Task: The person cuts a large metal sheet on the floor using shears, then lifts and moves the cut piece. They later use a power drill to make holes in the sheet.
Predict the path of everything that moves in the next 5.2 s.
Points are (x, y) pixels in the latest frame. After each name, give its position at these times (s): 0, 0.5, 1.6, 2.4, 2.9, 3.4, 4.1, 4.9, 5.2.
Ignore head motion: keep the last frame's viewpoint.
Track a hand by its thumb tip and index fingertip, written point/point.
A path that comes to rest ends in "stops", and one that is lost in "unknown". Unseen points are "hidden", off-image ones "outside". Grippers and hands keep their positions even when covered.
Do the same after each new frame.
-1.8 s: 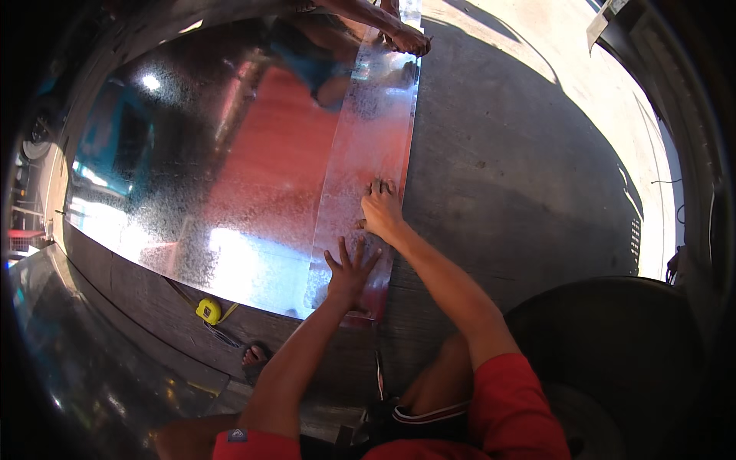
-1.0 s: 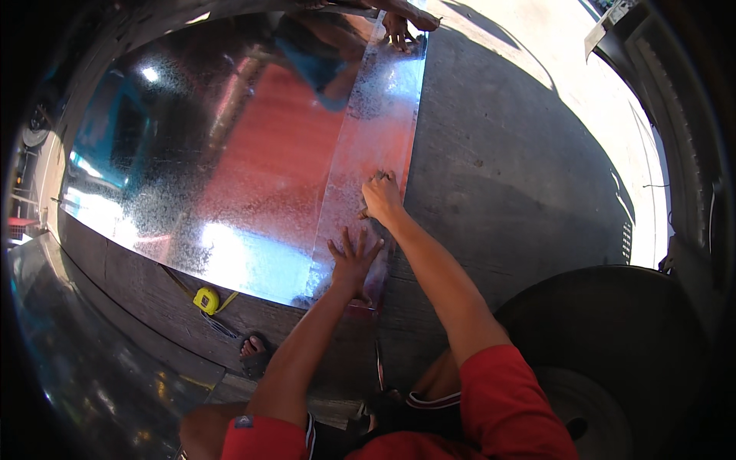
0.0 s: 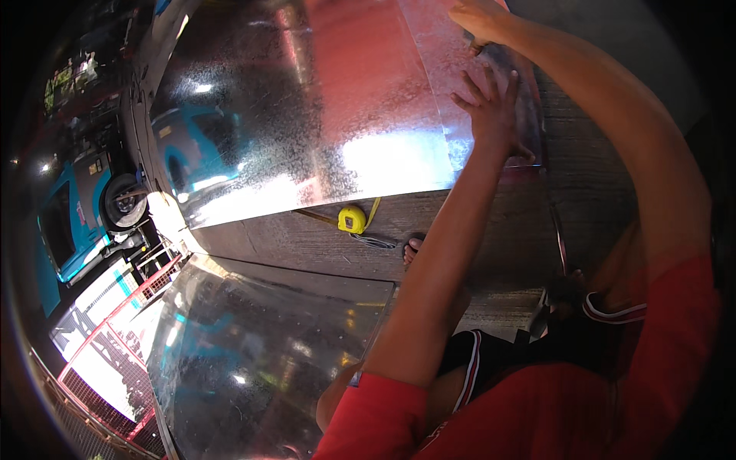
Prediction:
left hand: (527, 162)/(513, 78) (527, 159)/(514, 77) (532, 157)/(516, 74) (488, 104)/(436, 82) (447, 87)/(398, 77) (229, 232)/(199, 169) (425, 244)/(391, 195) (348, 365)/(357, 357) (323, 390)/(334, 380)
right hand: (470, 44)/(454, 20) (481, 52)/(467, 9) (559, 118)/(575, 83) (558, 135)/(566, 94) (555, 133)/(564, 88) (558, 125)/(566, 72) (615, 107)/(625, 101) outside/(596, 423) outside/(532, 411)

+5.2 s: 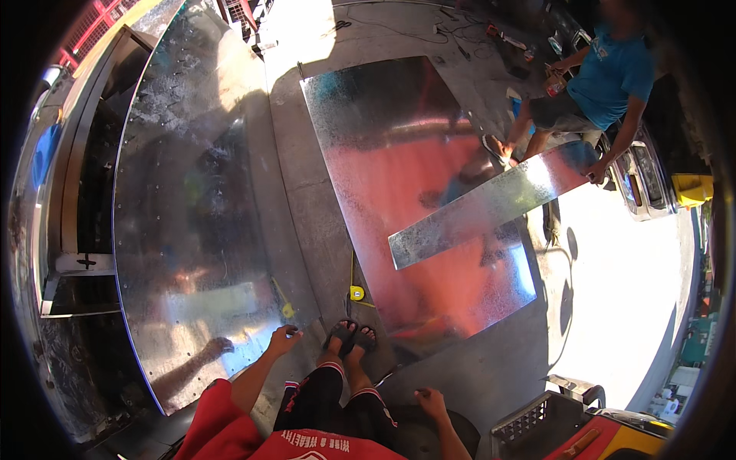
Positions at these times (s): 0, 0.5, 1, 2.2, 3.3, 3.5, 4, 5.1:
long narrow galvanized metal strip: (497, 202) (497, 202) (497, 202) (497, 202) (497, 202) (497, 202) (497, 202) (345, 93)
left hand: (301, 333)/(295, 329) (297, 343)/(290, 342) (258, 299)/(257, 308) (256, 33)/(256, 37) (337, 39)/(340, 43) (347, 49)/(350, 54) (333, 58)/(335, 62) (321, 83)/(322, 86)
right hand: (415, 393)/(419, 389) (439, 371)/(442, 370) (389, 256)/(394, 258) (328, 71)/(327, 74) (334, 77)/(341, 86) (340, 75)/(348, 83) (332, 94)/(341, 99) (323, 99)/(330, 108)

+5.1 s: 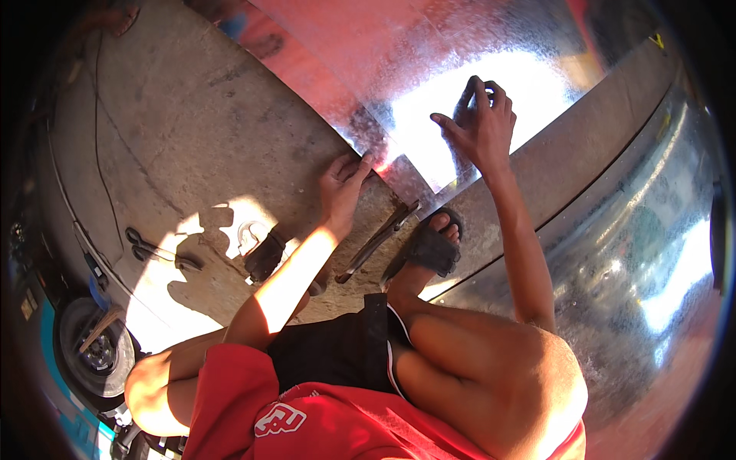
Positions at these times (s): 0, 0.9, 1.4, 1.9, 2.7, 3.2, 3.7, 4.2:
long narrow galvanized metal strip: (374, 58) (406, 87) (355, 40) (334, 20) (328, 4) outside (349, 40) (345, 62)
left hand: (367, 158)/(362, 156) (377, 156)/(368, 156) (376, 145)/(362, 144) (372, 134)/(353, 136) (336, 107)/(323, 107) (338, 109)/(324, 111) (333, 119)/(324, 120) (389, 176)/(376, 166)
right hand: (435, 118)/(475, 78) (509, 172)/(527, 174) (511, 173)/(526, 175) (512, 175)/(525, 180) (508, 171)/(518, 173) (508, 153)/(512, 151) (503, 153)/(516, 152) (459, 143)/(477, 120)

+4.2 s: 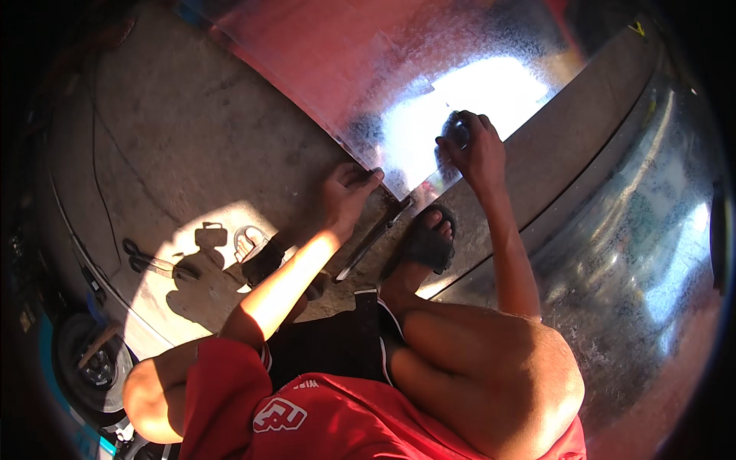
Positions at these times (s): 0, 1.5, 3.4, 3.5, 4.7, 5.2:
long narrow galvanized metal strip: (333, 69) (322, 84) (319, 71) (317, 73) (285, 39) (299, 49)
left hand: (380, 175)/(367, 168) (398, 182)/(384, 177) (413, 186)/(390, 185) (475, 248)/(453, 240) (438, 193)/(416, 178) (430, 201)/(419, 171)
right hand: (446, 140)/(461, 116) (449, 139)/(463, 113) (424, 171)/(403, 142) (424, 171)/(403, 143) (427, 171)/(407, 144) (429, 167)/(407, 144)

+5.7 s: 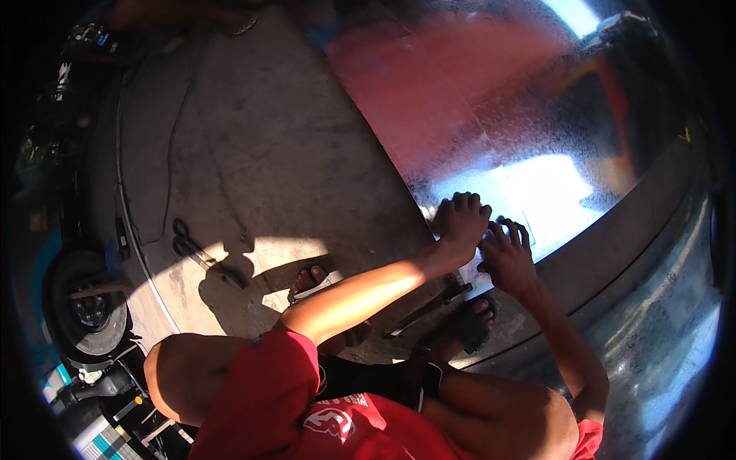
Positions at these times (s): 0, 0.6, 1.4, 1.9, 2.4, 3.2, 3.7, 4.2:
long narrow galvanized metal strip: (408, 121) (405, 104) (430, 131) (429, 128) (434, 134) (412, 105) (398, 88) (399, 87)
left hand: (468, 233)/(477, 213) (469, 233)/(473, 213) (460, 263)/(446, 254) (462, 263)/(444, 255) (465, 262)/(446, 253) (355, 236)/(332, 229) (306, 258)/(291, 243) (318, 258)/(300, 243)
right hand: (485, 267)/(478, 240) (503, 243)/(490, 198) unknown

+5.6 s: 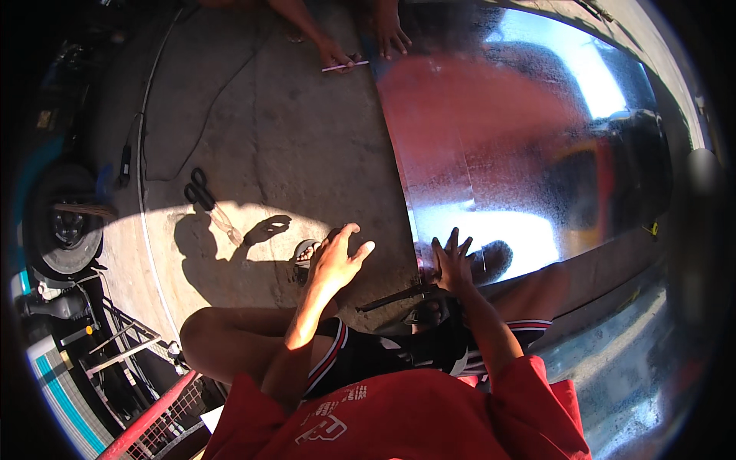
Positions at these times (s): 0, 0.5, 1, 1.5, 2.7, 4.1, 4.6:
left hand: (371, 244)/(354, 226) (374, 245)/(357, 228) (373, 247)/(356, 230) (375, 248)/(358, 231) (380, 250)/(364, 234) (430, 253)/(428, 222) (430, 249)/(430, 221)

